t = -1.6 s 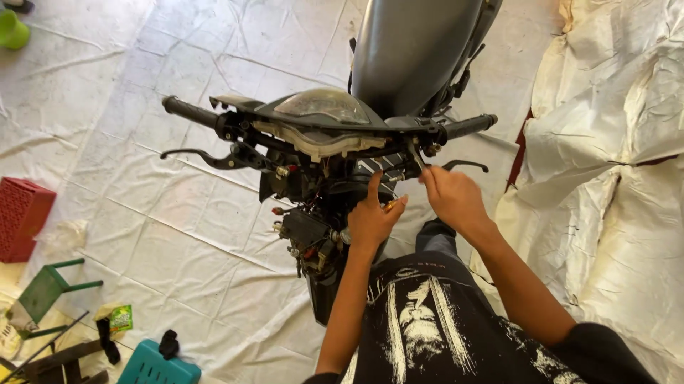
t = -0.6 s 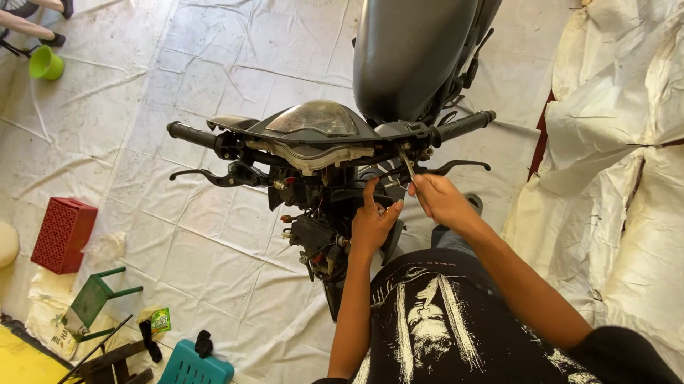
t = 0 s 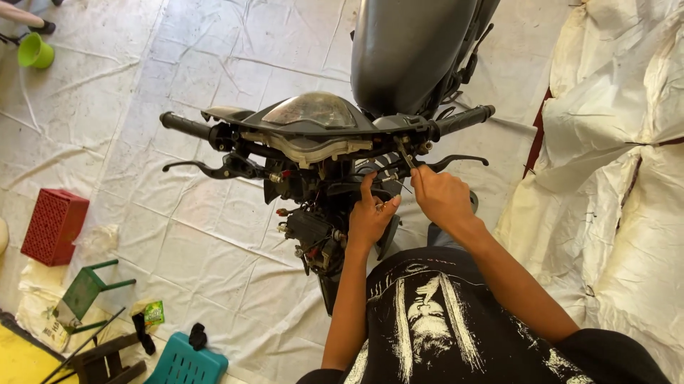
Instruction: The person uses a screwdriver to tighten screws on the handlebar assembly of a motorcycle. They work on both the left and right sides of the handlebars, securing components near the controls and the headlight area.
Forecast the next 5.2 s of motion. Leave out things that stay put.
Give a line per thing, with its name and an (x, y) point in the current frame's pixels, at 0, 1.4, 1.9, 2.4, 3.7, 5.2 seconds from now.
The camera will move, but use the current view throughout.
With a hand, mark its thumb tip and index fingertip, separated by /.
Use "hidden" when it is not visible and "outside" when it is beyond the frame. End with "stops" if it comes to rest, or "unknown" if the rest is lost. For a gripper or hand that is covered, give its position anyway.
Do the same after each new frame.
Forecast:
small toothbrush-like cleaning brush: (408, 159) (407, 155) (411, 152) (416, 154) (387, 156) (364, 160)
yellow-handled screwdriver: (379, 205) (380, 205) (385, 204) (378, 207) (365, 238) (400, 231)
left hand: (398, 200)/(374, 175) (398, 201)/(376, 175) (404, 198)/(378, 173) (395, 197)/(371, 164) (377, 228)/(373, 212) (407, 235)/(402, 211)
right hand: (412, 171)/(426, 187) (413, 169)/(425, 187) (414, 165)/(424, 183) (421, 166)/(430, 187) (393, 164)/(409, 173) (378, 164)/(394, 176)

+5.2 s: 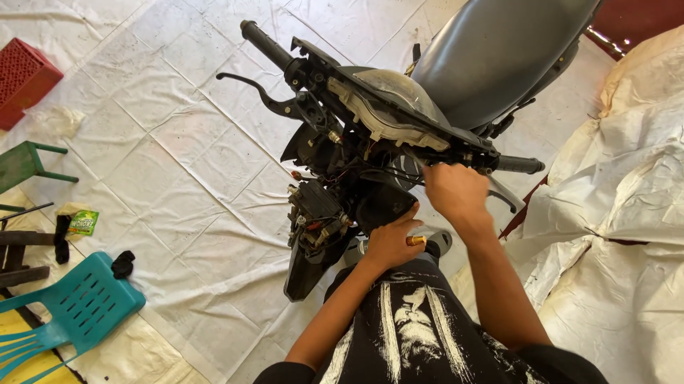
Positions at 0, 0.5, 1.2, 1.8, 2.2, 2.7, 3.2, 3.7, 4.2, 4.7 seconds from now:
small toothbrush-like cleaning brush: (421, 163) (422, 162) (463, 177) (468, 170) (472, 166) (453, 169) (445, 169) (464, 174) (507, 183) (498, 173)
yellow-handled screwdriver: (415, 241) (414, 238) (415, 239) (415, 228) (448, 218) (470, 224) (487, 227) (470, 226) (451, 206) (450, 216)
left hand: (421, 246)/(422, 225) (422, 245)/(423, 224) (424, 244)/(425, 229) (432, 223)/(430, 225) (468, 209)/(463, 215) (487, 218)/(480, 226) (504, 215)/(492, 224) (485, 208)/(480, 222) (457, 193)/(462, 213) (459, 196)/(463, 214)
right hand: (432, 173)/(441, 189) (430, 170)/(437, 183) (477, 189)/(482, 202) (480, 179)/(487, 186) (485, 169)/(496, 172) (464, 173)/(473, 173) (457, 175)/(462, 178) (478, 182)/(481, 185) (520, 193)/(521, 202) (514, 189)/(506, 176)

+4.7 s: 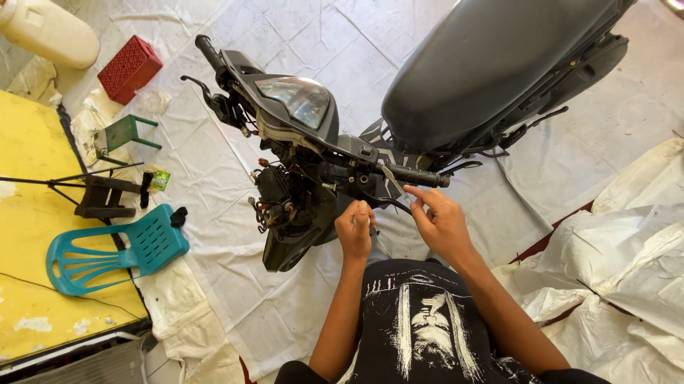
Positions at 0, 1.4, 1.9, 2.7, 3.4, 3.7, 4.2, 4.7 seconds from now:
small toothbrush-like cleaning brush: (398, 186) (384, 189) (386, 191) (386, 189) (387, 195) (387, 190) stops
yellow-handled screwdriver: (356, 219) (337, 204) (331, 205) (324, 207) (324, 205) stops
left hand: (365, 202)/(375, 220) (351, 203)/(347, 195) (345, 208)/(345, 204) (340, 211)/(343, 206) (339, 210)/(344, 206) stops
right hand: (414, 204)/(404, 189) (381, 216)/(382, 197) (385, 213)/(385, 194) (380, 212)/(383, 194) (378, 215)/(384, 199) (376, 213)/(385, 197) (382, 220)/(388, 204) (379, 212)/(384, 196)

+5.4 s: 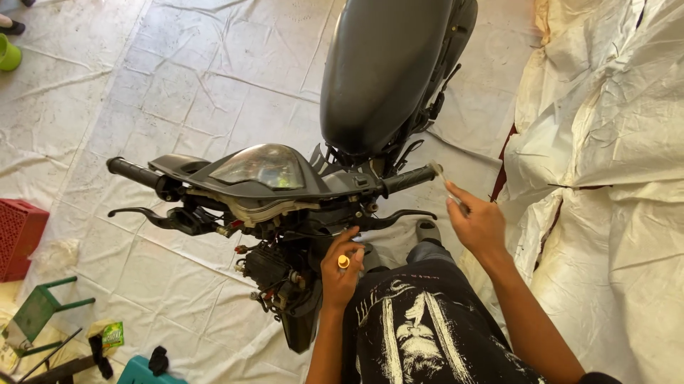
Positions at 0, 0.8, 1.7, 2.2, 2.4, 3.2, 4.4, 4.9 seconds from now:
small toothbrush-like cleaning brush: (446, 183) (439, 174) (440, 172) (429, 182) (429, 182) (428, 174) (424, 187) (427, 178)
yellow-handled screwdriver: (343, 261) (370, 230) (392, 214) (393, 213) (397, 212) (399, 215) (394, 212) (392, 216)
left hand: (361, 250)/(364, 248) (387, 224)/(389, 220) (400, 210)/(401, 206) (399, 208)/(400, 208) (402, 207)/(403, 207) (406, 209)/(405, 207) (399, 208)/(399, 206) (397, 210)/(397, 209)
right hand: (451, 203)/(447, 186) (457, 192)/(446, 180) (457, 187)/(445, 179) (439, 193)/(431, 195) (437, 193)/(427, 196) (437, 190)/(421, 189) (430, 200)/(437, 209) (433, 187)/(439, 204)

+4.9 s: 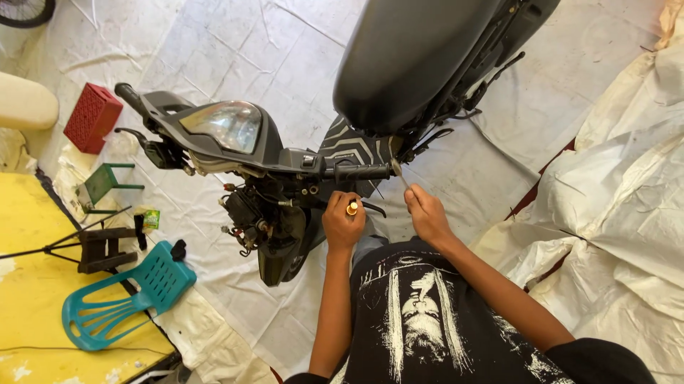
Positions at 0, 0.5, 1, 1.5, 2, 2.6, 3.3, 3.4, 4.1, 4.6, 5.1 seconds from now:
small toothbrush-like cleaning brush: (404, 179) (400, 180) (405, 184) (402, 179) (410, 178) (407, 184) (405, 185) (402, 180) (389, 181) (372, 213) (382, 209)
yellow-handled screwdriver: (352, 208) (350, 208) (352, 208) (351, 209) (352, 208) (353, 208) (351, 210) (350, 210) (342, 219) (326, 230) (309, 233)
left hand: (359, 203)/(359, 202) (357, 204)/(356, 202) (359, 204)/(357, 202) (359, 208)/(357, 205) (359, 207)/(357, 203) (359, 206)/(358, 202) (359, 206)/(356, 204) (358, 206)/(356, 205) (353, 205)/(358, 202) (319, 215)/(334, 234) (300, 223)/(322, 230)
right hand: (406, 190)/(407, 208) (406, 189)/(414, 207) (410, 196)/(420, 212) (407, 189)/(413, 207) (416, 193)/(405, 207) (408, 197)/(402, 216) (403, 199)/(398, 217) (400, 193)/(396, 213) (395, 195)/(394, 212) (367, 227)/(371, 242) (376, 226)/(375, 241)

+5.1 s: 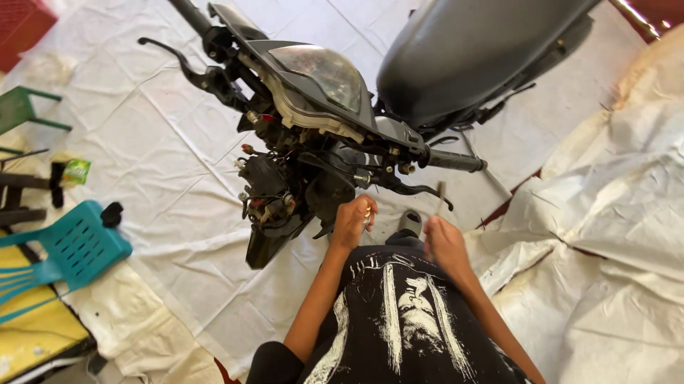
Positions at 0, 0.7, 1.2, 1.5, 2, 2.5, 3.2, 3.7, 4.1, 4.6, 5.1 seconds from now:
small toothbrush-like cleaning brush: (440, 205) (447, 217) (425, 208) (438, 210) (416, 195) (431, 201) (431, 205) (412, 195) (393, 193) (399, 195) (405, 191)
yellow-handled screwdriver: (368, 215) (366, 200) (364, 199) (358, 195) (360, 194) (358, 192) (355, 192) (358, 193) (360, 193) (362, 195) (365, 196)
left hand: (365, 202)/(377, 215) (377, 203)/(371, 165) (372, 205)/(376, 163) (366, 201)/(367, 159) (367, 202)/(367, 161) (364, 200)/(363, 160) (364, 198)/(364, 158) (366, 199)/(366, 158) (367, 198)/(368, 158) (368, 201)/(369, 159) (372, 204)/(374, 161)
right hand: (432, 220)/(423, 236) (433, 228)/(422, 239) (415, 218)/(409, 228) (423, 219)/(411, 233) (399, 197)/(388, 204) (413, 196)/(402, 198) (417, 201)/(402, 206) (399, 201)/(387, 220) (378, 200)/(366, 223) (390, 205)/(384, 221) (395, 201)/(395, 218)

